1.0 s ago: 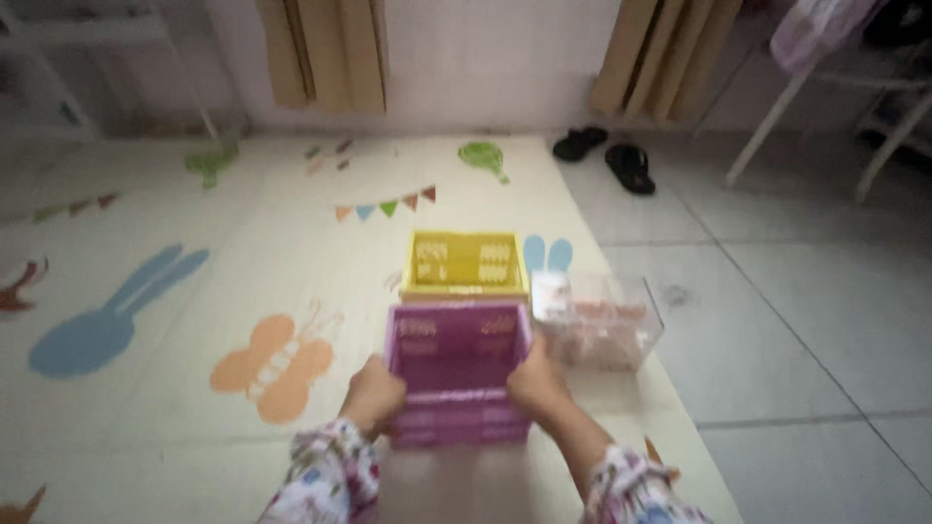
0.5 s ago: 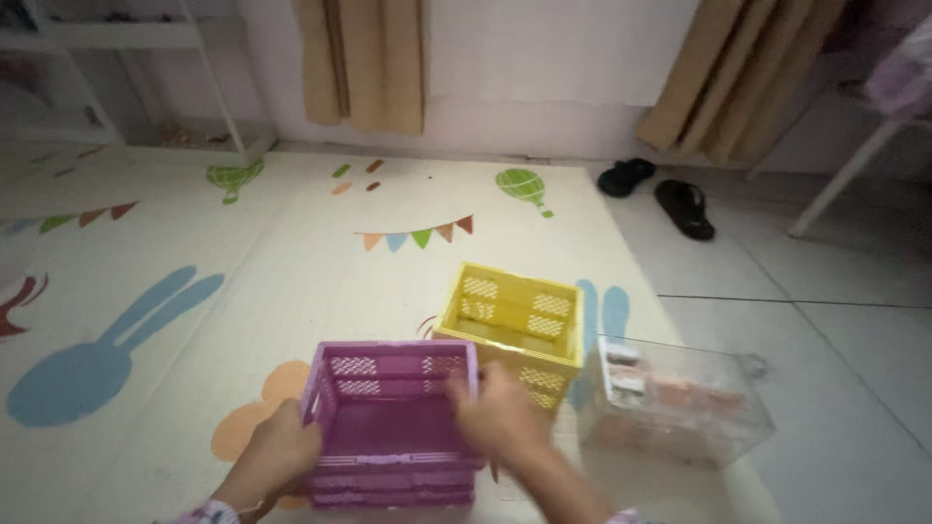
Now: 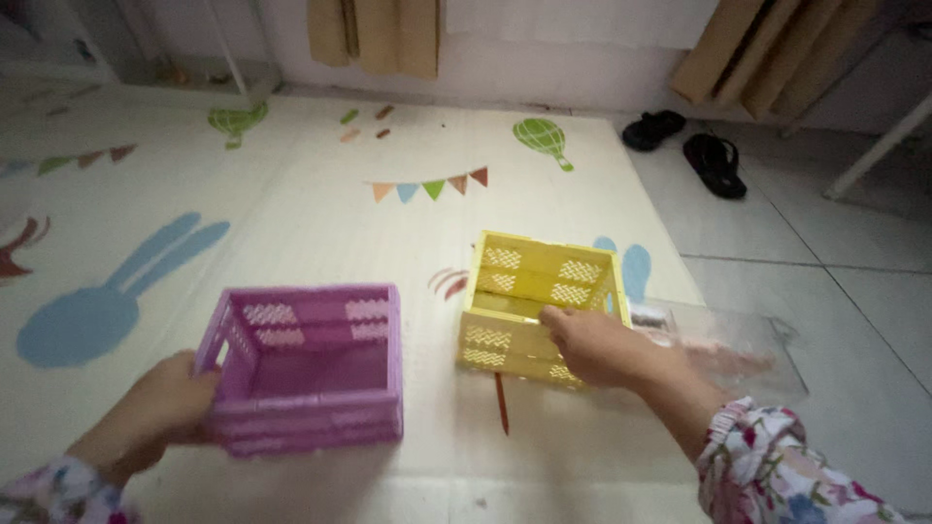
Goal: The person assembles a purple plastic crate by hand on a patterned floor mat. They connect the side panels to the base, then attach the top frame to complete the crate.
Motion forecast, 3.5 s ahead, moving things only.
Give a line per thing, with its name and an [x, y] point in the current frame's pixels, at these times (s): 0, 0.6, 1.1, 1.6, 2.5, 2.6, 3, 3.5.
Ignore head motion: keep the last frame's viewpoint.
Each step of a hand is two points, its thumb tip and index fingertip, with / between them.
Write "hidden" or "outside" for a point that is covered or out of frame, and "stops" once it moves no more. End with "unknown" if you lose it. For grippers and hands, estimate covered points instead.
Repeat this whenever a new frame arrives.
purple plastic crate: [309, 368] [362, 348] [350, 352] [419, 377] stops
yellow plastic crate: [539, 310] [534, 347] [488, 347] [444, 335] [486, 368] stops
clear plastic compartment box: [714, 357] [714, 357] [680, 349] [671, 357] [685, 420] [687, 418] [724, 407] [668, 362]
left hand: [215, 371]/[223, 385] [411, 317]/[370, 264] [436, 405]/[416, 392] [399, 386]/[372, 362] [568, 452]/[563, 328] [574, 463]/[555, 341] [545, 464]/[549, 325] [531, 379]/[570, 340]
right hand: [556, 338]/[553, 332] [707, 290]/[766, 268] [668, 322]/[697, 312] [608, 358]/[658, 283] [606, 406]/[553, 334] [597, 399]/[566, 333] [656, 350]/[649, 347] [650, 385]/[656, 343]

